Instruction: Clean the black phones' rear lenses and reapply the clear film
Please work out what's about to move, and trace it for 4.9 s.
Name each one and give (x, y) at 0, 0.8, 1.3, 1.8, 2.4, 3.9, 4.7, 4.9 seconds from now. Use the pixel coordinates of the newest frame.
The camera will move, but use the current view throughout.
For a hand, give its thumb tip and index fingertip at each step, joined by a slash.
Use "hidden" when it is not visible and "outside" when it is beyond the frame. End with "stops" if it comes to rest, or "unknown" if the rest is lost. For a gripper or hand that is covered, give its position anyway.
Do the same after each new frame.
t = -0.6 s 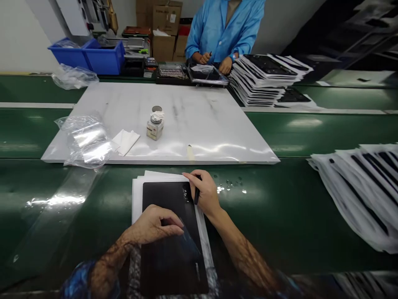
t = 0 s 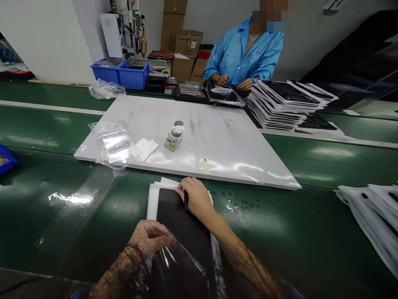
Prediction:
black tablet on white foam sheet: (182, 241) (186, 235) (195, 249) (291, 259) (276, 235) stops
clear plastic film sheet: (177, 262) hidden hidden (190, 253) (189, 252) (193, 257) (196, 263) (195, 263)
black tweezers: (186, 199) (191, 201) (248, 237) (338, 242) (223, 160) (213, 212) (228, 233) (223, 221)
small white cleaning wad: (178, 129) (178, 129) (178, 129) (178, 129) (178, 129) (204, 198) (210, 214) (204, 201)
right hand: (177, 187)/(177, 193) (172, 202)/(183, 200) (230, 222)/(218, 212) (294, 221)/(296, 226) (208, 148)/(207, 151) (202, 199)/(198, 203) (210, 208)/(206, 214) (210, 201)/(205, 203)

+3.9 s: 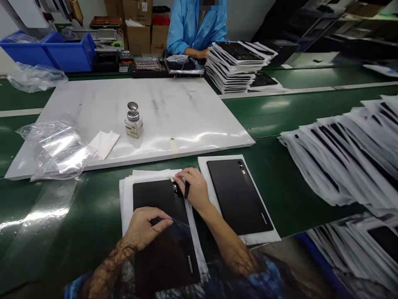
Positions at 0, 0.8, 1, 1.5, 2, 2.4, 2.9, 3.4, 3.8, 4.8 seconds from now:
black tweezers: (187, 189) (201, 203) (196, 194) (169, 140) (156, 120) (207, 214) (207, 224) (202, 192) (200, 192) (209, 196)
small white cleaning wad: (176, 178) (183, 191) (177, 181) (153, 132) (134, 113) stops
right hand: (175, 180)/(172, 184) (183, 185)/(181, 192) (182, 179)/(179, 182) (155, 131)/(153, 134) (143, 108)/(139, 114) (182, 213)/(191, 218) (183, 219)/(189, 226) (188, 187)/(194, 194) (184, 183)/(191, 191) (196, 191)/(200, 198)

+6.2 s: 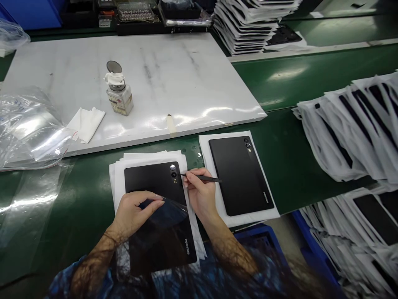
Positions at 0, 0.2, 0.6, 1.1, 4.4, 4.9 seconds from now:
black tweezers: (201, 178) (202, 178) (202, 178) (205, 178) (281, 140) (134, 85)
left hand: (160, 198)/(164, 201) (160, 199)/(165, 202) (160, 198)/(166, 202) (160, 198)/(164, 202) (166, 196)/(165, 201) (173, 199)/(170, 197)
right hand: (185, 172)/(193, 179) (183, 170)/(191, 177) (182, 172)/(191, 178) (190, 171)/(190, 176) (261, 127)/(260, 134) (121, 85)/(118, 85)

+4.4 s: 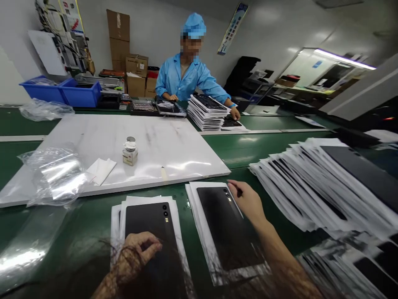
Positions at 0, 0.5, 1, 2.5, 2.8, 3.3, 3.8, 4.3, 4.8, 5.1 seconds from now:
clear plastic film sheet: (162, 262) (162, 262) (162, 262) (164, 271) (164, 271) (162, 263) (160, 255) (160, 260) (160, 259) (159, 264)
black tweezers: (239, 192) (141, 146) (181, 195) (185, 212) (181, 209) (143, 150) (184, 201) (185, 260) (188, 271) (207, 249)
small white cleaning wad: (130, 145) (132, 143) (163, 186) (168, 199) (169, 200) (133, 141) stops
left hand: (159, 242)/(158, 250) (165, 246)/(163, 245) (163, 247)/(165, 251) (155, 251)/(159, 254) (158, 251)/(160, 256) (162, 246)/(161, 246) (157, 239)/(156, 244) (155, 240)/(153, 246) (159, 251)/(156, 239) (156, 247)/(153, 249)
right hand: (225, 182)/(226, 187) (132, 144)/(130, 145) (167, 184)/(167, 189) (170, 199)/(168, 203) (170, 198)/(170, 204) (134, 142)/(132, 144) (173, 189)/(170, 201) (165, 257)/(166, 236) (161, 255)/(166, 267) (196, 238)/(185, 245)

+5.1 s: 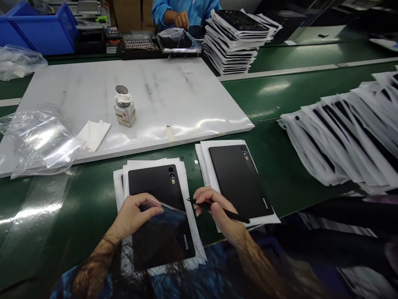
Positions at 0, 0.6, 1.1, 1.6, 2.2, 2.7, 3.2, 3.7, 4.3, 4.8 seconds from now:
black tweezers: (219, 211) (210, 205) (218, 219) (196, 175) (196, 175) (196, 176) (202, 192) (188, 196) (193, 209) (197, 180)
right hand: (207, 202)/(193, 205) (188, 207)/(197, 209) (189, 220)/(201, 224) (178, 165)/(186, 172) (177, 167)/(186, 173) (177, 167)/(185, 173) (177, 188)/(187, 190) (164, 195)/(172, 200) (168, 203)/(174, 208) (182, 172)/(188, 179)

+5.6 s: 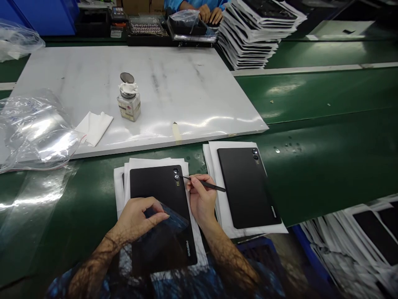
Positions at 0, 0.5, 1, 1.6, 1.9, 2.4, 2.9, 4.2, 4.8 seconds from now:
clear plastic film sheet: (170, 225) (171, 225) (170, 225) (174, 230) (175, 227) (177, 236) stops
black tweezers: (205, 184) (195, 196) (195, 189) (202, 162) (205, 177) (204, 179) (204, 178) (203, 176) (198, 195)
left hand: (167, 213)/(162, 219) (167, 212)/(162, 218) (167, 212)/(161, 218) (171, 222)/(162, 220) (175, 219)/(168, 218) (168, 224)/(173, 228) (173, 223)/(170, 228) (165, 222)/(170, 226) (171, 221)/(168, 225)
right hand: (190, 174)/(194, 180) (182, 183)/(176, 180) (189, 176)/(177, 172) (192, 151)/(179, 154) (186, 173)/(192, 176) (183, 176)/(189, 180) (188, 176)/(194, 181) (185, 172)/(193, 178) (183, 181)/(174, 184)

